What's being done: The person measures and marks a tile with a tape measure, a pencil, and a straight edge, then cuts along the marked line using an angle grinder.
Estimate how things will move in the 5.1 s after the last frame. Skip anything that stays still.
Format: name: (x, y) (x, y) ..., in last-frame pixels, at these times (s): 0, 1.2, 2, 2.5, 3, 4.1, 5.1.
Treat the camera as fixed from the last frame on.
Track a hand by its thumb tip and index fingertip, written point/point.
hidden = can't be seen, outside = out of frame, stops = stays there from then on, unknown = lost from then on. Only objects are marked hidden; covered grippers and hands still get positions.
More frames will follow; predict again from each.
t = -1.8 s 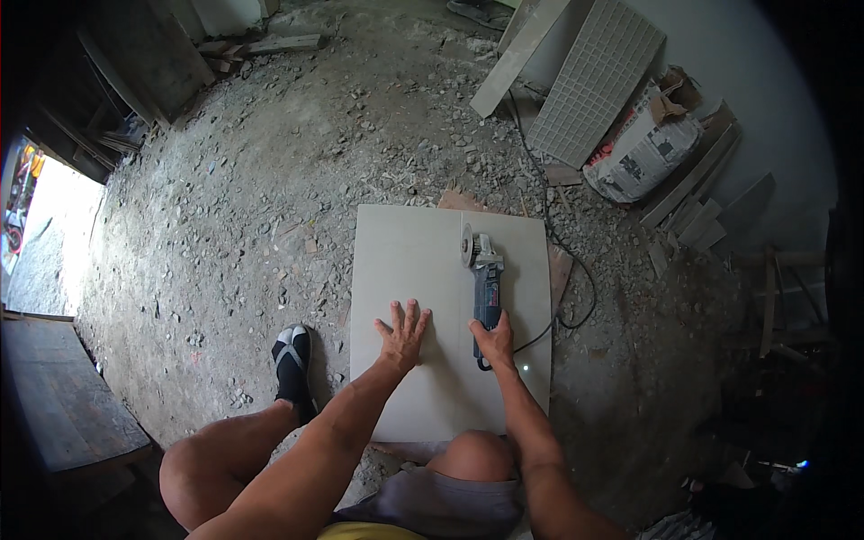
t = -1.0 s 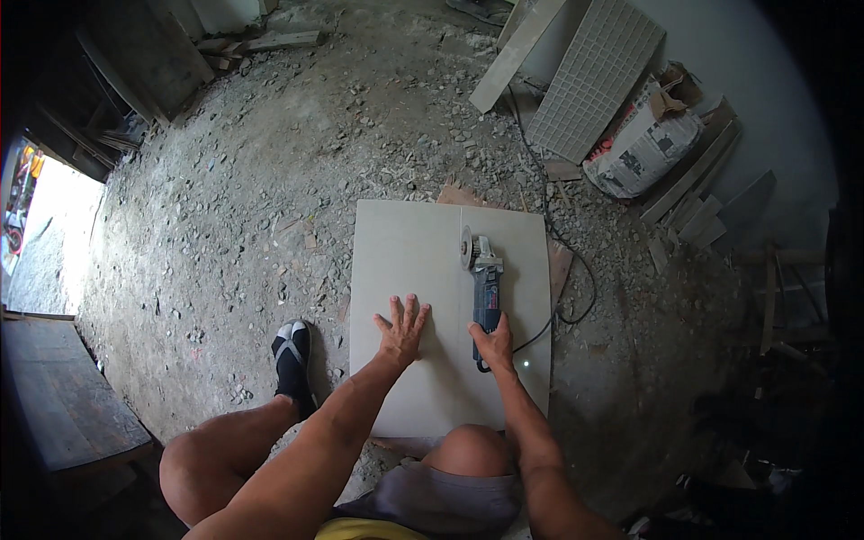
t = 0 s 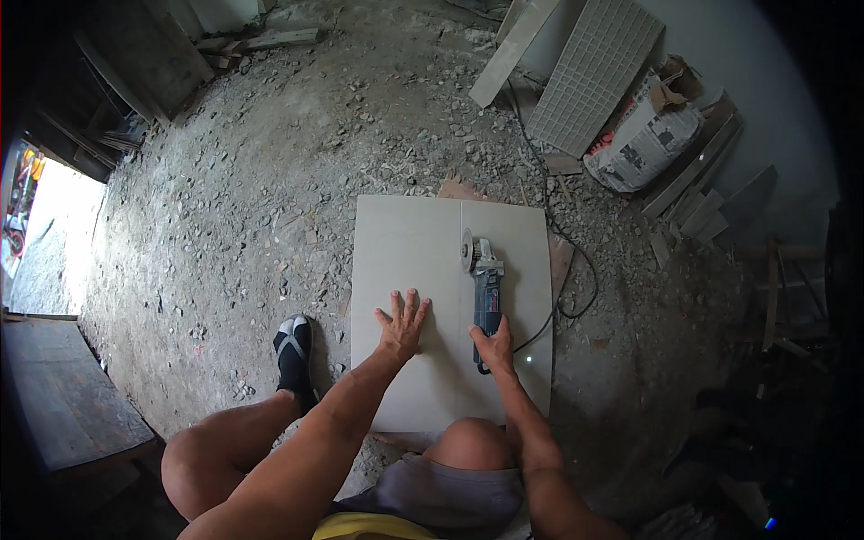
blue angle grinder: (486, 294) (487, 304) (540, 308) (545, 296) (502, 280) stops
large square beige tile: (452, 308) (452, 308) (449, 312) (464, 281) stops
left hand: (419, 354)/(426, 300) (420, 354)/(426, 301) (429, 417)/(451, 404) (429, 400)/(452, 374) (409, 364)/(420, 317) unknown
right hand: (473, 328)/(492, 319) (473, 338)/(497, 328) (519, 342)/(529, 332) (523, 331)/(535, 322) (488, 310)/(502, 306) (487, 305)/(503, 298) unknown

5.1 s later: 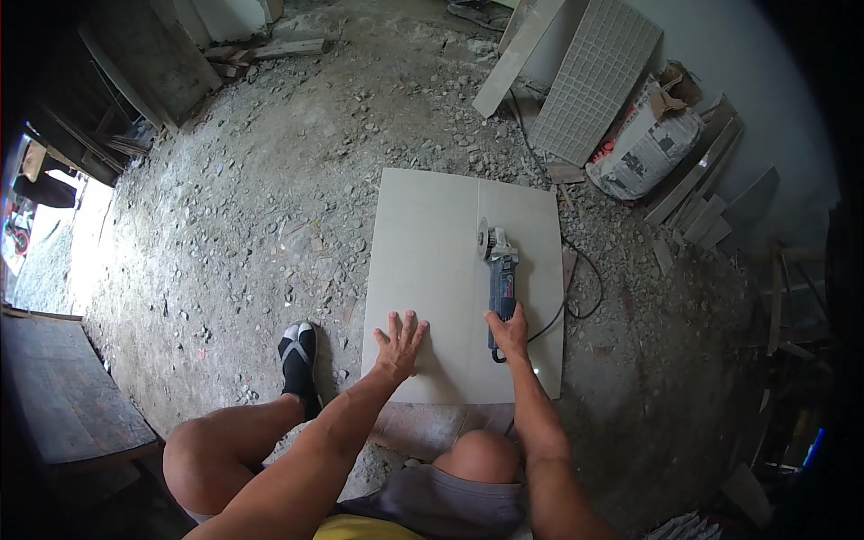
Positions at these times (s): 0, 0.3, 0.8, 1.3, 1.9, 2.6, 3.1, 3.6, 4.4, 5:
blue angle grinder: (503, 282) (503, 282) (501, 283) (501, 286) (501, 292) (501, 302) (496, 305) (507, 316) (519, 319) (512, 321)

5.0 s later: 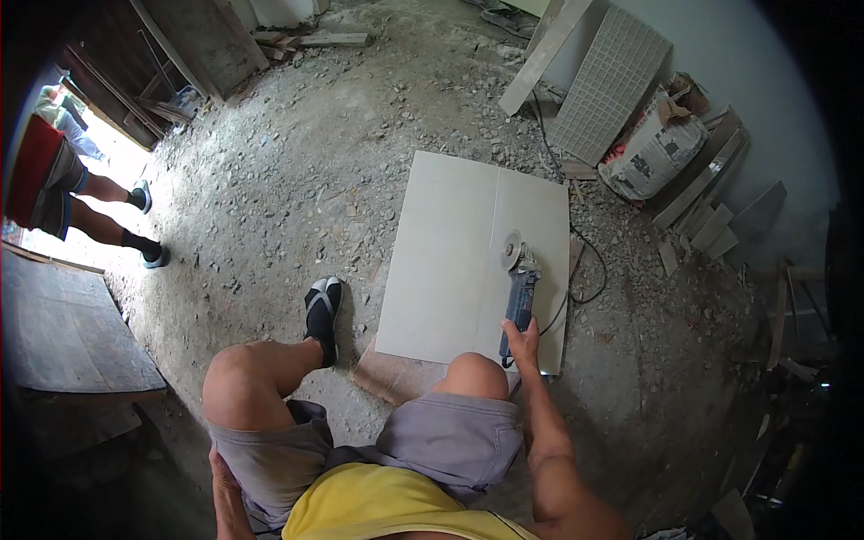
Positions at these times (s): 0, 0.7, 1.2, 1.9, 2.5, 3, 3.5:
blue angle grinder: (520, 294) (514, 299) (508, 304) (520, 300) (533, 294) (525, 313) (512, 345)
left hand: (222, 439)/(239, 430) (150, 402)/(149, 384) (396, 357)/(400, 326) (252, 485)/(248, 466) (246, 473)/(254, 471) (180, 445)/(173, 430) (366, 315)/(365, 300)
right hand: (505, 321)/(517, 317) (503, 324)/(514, 320) (494, 327)/(511, 321) (507, 327)/(518, 319) (517, 320)/(528, 311) (508, 338)/(520, 331) (494, 373)/(509, 366)

